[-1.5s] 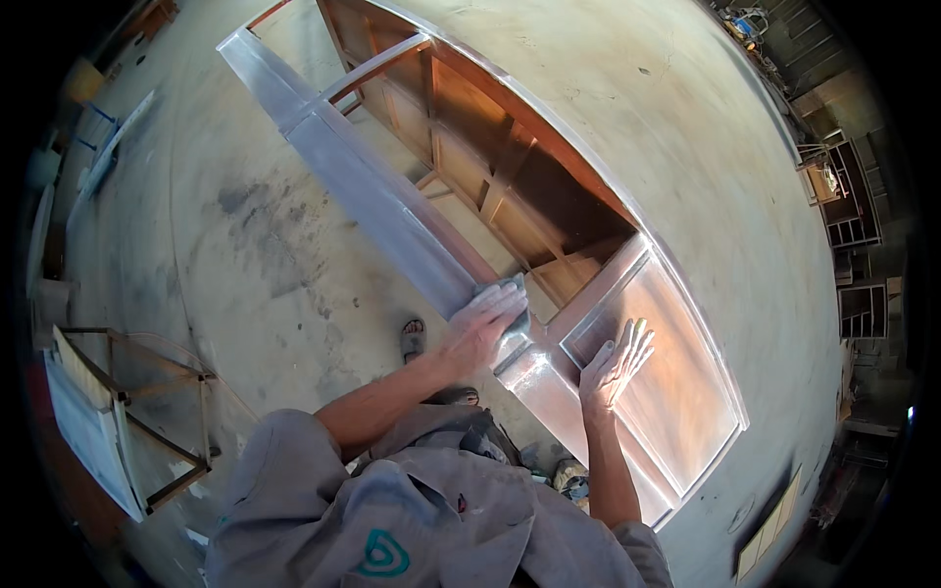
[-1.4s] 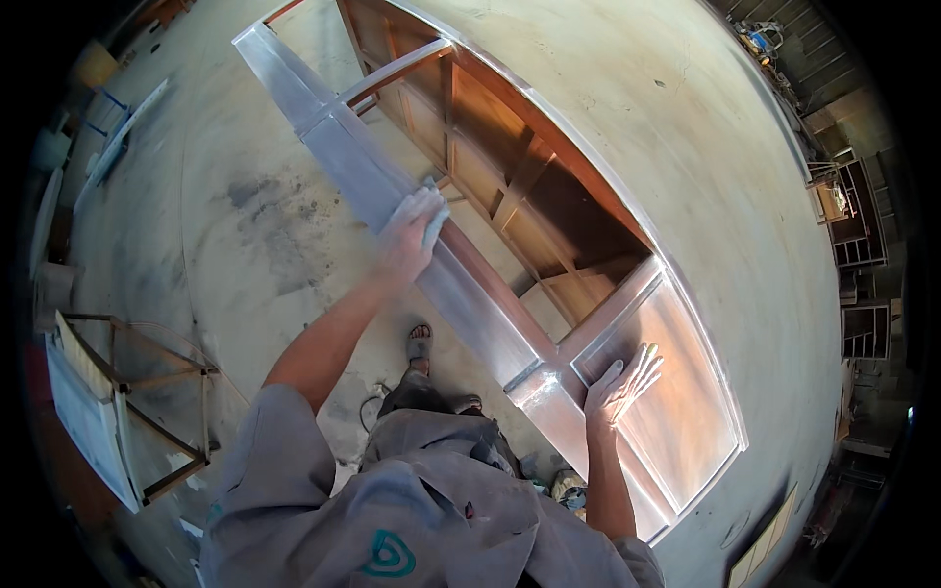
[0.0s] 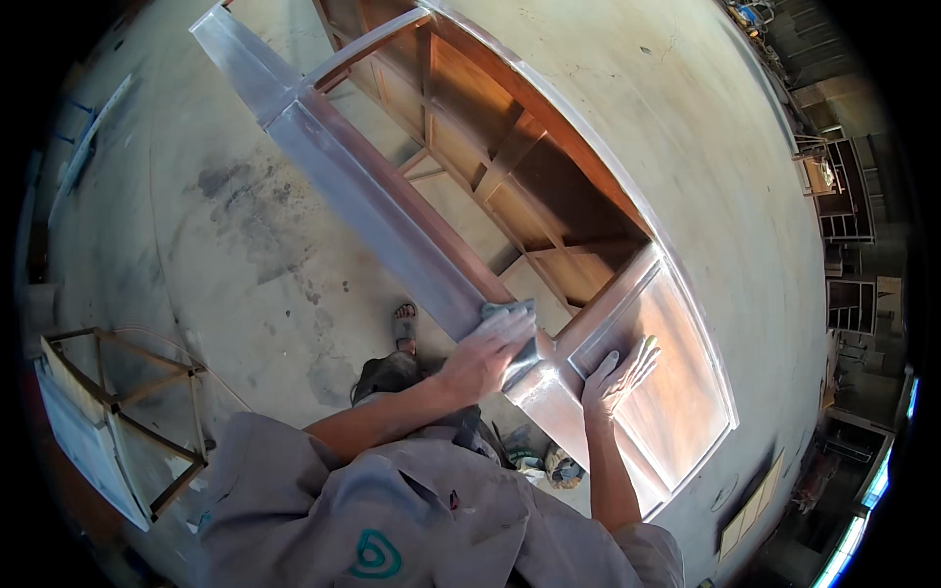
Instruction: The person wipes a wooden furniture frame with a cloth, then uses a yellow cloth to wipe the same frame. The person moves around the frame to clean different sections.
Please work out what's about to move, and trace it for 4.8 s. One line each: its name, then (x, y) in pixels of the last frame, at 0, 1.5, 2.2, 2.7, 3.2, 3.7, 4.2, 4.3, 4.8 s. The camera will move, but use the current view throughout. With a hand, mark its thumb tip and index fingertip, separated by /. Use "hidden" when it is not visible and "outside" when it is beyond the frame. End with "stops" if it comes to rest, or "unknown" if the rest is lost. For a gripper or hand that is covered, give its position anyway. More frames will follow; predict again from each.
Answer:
grey-blue cloth: (513, 329) (481, 4) (673, 210) (679, 209) (631, 143) (416, 9) outside (405, 4) (262, 66)
left hand: (497, 318)/(508, 296) (479, 16)/(494, 4) (659, 216)/(683, 211) (666, 215)/(691, 211) (621, 154)/(646, 146) (411, 20)/(418, 0) (422, 11)/outside (399, 17)/outside (251, 87)/(270, 51)
right hand: (616, 355)/(646, 337) (634, 330)/(665, 315) (657, 350)/(691, 337) unknown

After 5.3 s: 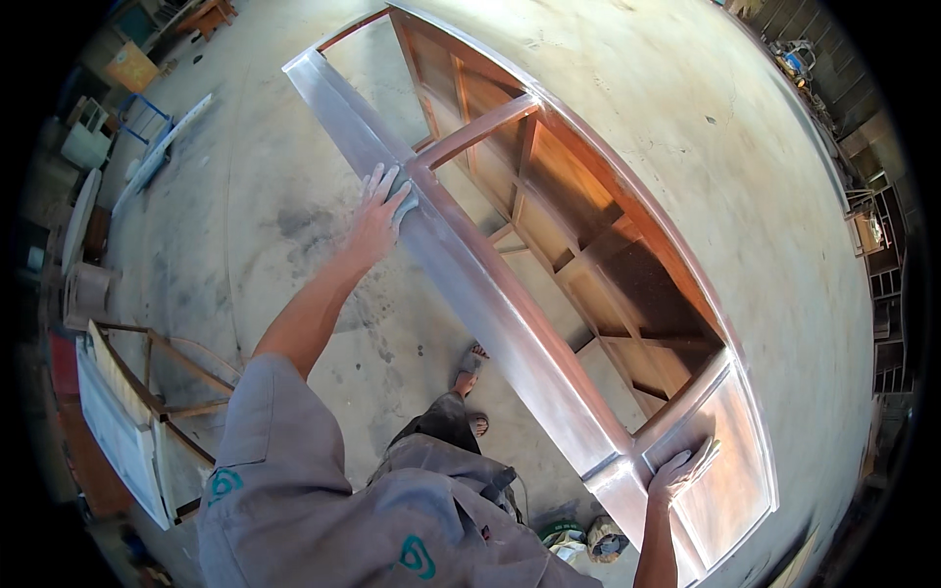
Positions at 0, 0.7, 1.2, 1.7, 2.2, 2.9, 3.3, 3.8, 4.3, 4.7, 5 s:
grey-blue cloth: (397, 196) (418, 209) (444, 248) (508, 338) (507, 311) (618, 451) (582, 444) (561, 412) (519, 351) (517, 346) (593, 436)
left hand: (393, 213)/(410, 186) (428, 234)/(431, 210) (455, 277)/(455, 249) (497, 355)/(514, 332) (498, 333)/(514, 309) (597, 469)/(626, 458) (562, 463)/(591, 450) (539, 429)/(566, 414) (506, 367)/(530, 350) (518, 385)/(537, 365) (568, 444)/(593, 430)

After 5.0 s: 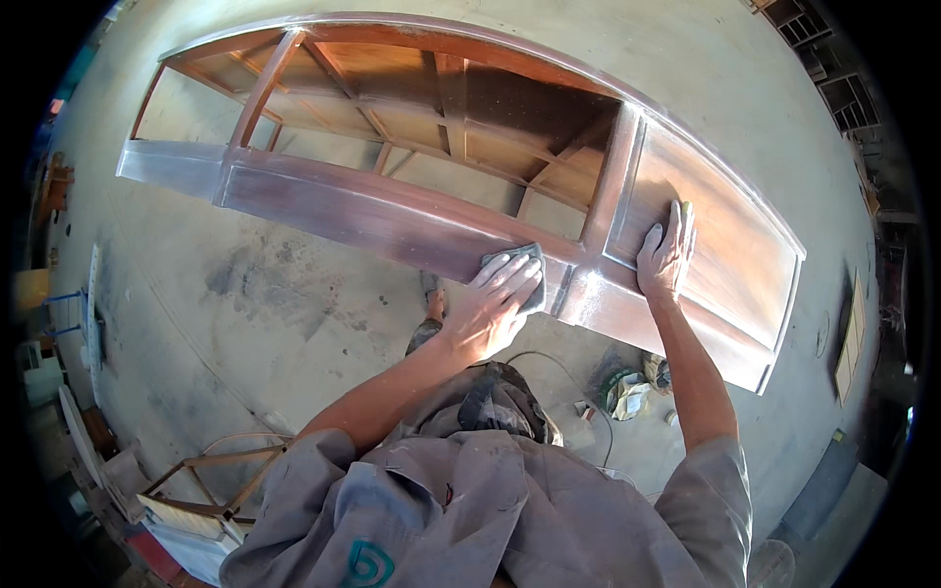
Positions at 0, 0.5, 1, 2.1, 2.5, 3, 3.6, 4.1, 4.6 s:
grey-blue cloth: (519, 276) (532, 259) (260, 234) (181, 259) (140, 134) (185, 76) (213, 22) (200, 27) (163, 44)
left hand: (497, 304)/(510, 269) (544, 297)/(553, 251) (278, 245)/(262, 222) (166, 258)/(183, 246) (131, 262)/(144, 254) (119, 212)/(128, 207) (115, 114)/(118, 107) (115, 123)/(107, 119) (117, 113)/(117, 118)
right hand: (658, 228)/(677, 202) (637, 192)/(657, 163) (650, 245)/(669, 216) (179, 249)/(201, 237) (138, 155)/(140, 139) (191, 82)/(180, 69) (210, 33)/(212, 18) (198, 34)/(201, 20) (163, 53)/(162, 39)

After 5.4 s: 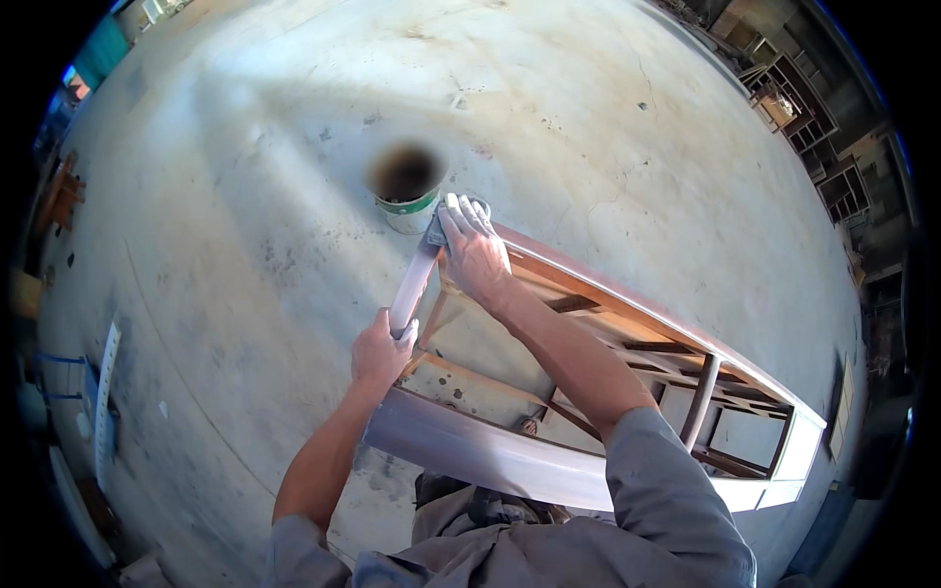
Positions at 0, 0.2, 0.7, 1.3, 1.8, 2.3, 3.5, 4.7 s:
grey-blue cloth: (456, 222) (495, 245) (555, 254) (710, 403) (691, 483) (685, 482) (391, 435) (339, 462)
left hand: (411, 320)/(389, 321) (413, 323)/(392, 323) (439, 316)/(420, 317) (445, 322)/(427, 316) (467, 334)/(447, 335) (458, 330)/(428, 318) (398, 337)/(381, 334) (372, 353)/(352, 344)
right hand: (445, 237)/(441, 203) (494, 262)/(487, 228) (551, 272)/(548, 243) (705, 417)/(715, 396) (680, 498)/(698, 477) (673, 481)/(690, 469) (379, 451)/(383, 419) (356, 490)/(339, 460)

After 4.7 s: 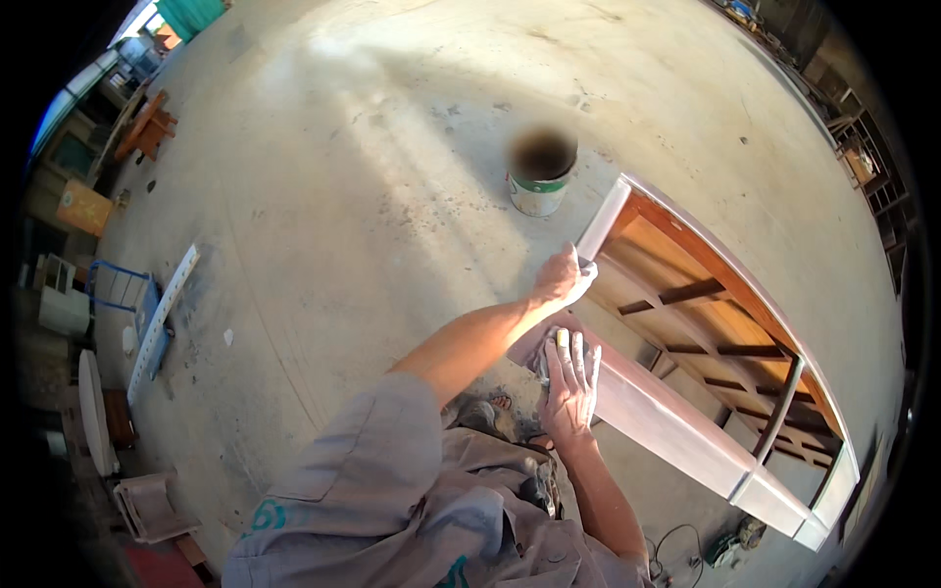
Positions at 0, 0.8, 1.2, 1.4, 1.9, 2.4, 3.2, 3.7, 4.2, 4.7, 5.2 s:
grey-blue cloth: (556, 357) (586, 366) (714, 449) (761, 479) (770, 477) (749, 468) (717, 437) (731, 441) (734, 411) (648, 292) (646, 158)
left hand: (589, 272)/(565, 265) (615, 270)/(596, 265) (627, 273)/(612, 274) (636, 276)/(621, 276) (644, 280)/(629, 282) (643, 281)/(629, 280) (629, 276)/(612, 275) (630, 274)/(613, 273) (620, 271)/(597, 268) (626, 273)/(625, 264) (635, 170)/(648, 169)
right hand: (559, 392)/(562, 352) (590, 399)/(607, 368) (713, 456)/(729, 446) (747, 476)/(761, 470) (759, 477)/(773, 470) (742, 474)/(760, 461) (707, 451)/(727, 431) (723, 455)/(738, 433) (726, 417)/(734, 396) (667, 290)/(659, 286) (687, 273)/(685, 272)

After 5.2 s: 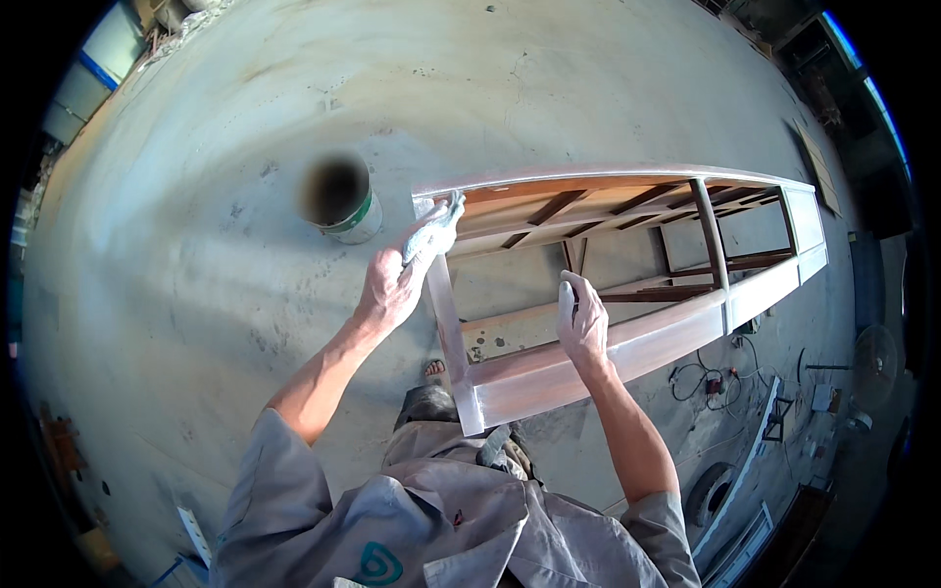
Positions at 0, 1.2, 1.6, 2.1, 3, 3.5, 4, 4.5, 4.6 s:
grey-blue cloth: (440, 226) (474, 345) (486, 415) (461, 220) (468, 355) (545, 381) (613, 429) (664, 383) (638, 397)
left hand: (440, 260)/(450, 235) (457, 367)/(487, 359) (463, 424)/(487, 421) (460, 253)/(478, 239) (461, 364)/(479, 345) (539, 403)/(562, 385) (603, 417)/(604, 410) (594, 360)/(594, 343) (590, 357)/(588, 340)
right hand: (565, 288)/(562, 280) (586, 278)/(589, 279) (586, 275)/(589, 275) (588, 272)/(591, 273) (582, 276)/(584, 277) (600, 290)/(598, 291) (631, 418)/(609, 389) (655, 394)/(663, 371) (636, 408)/(644, 384)

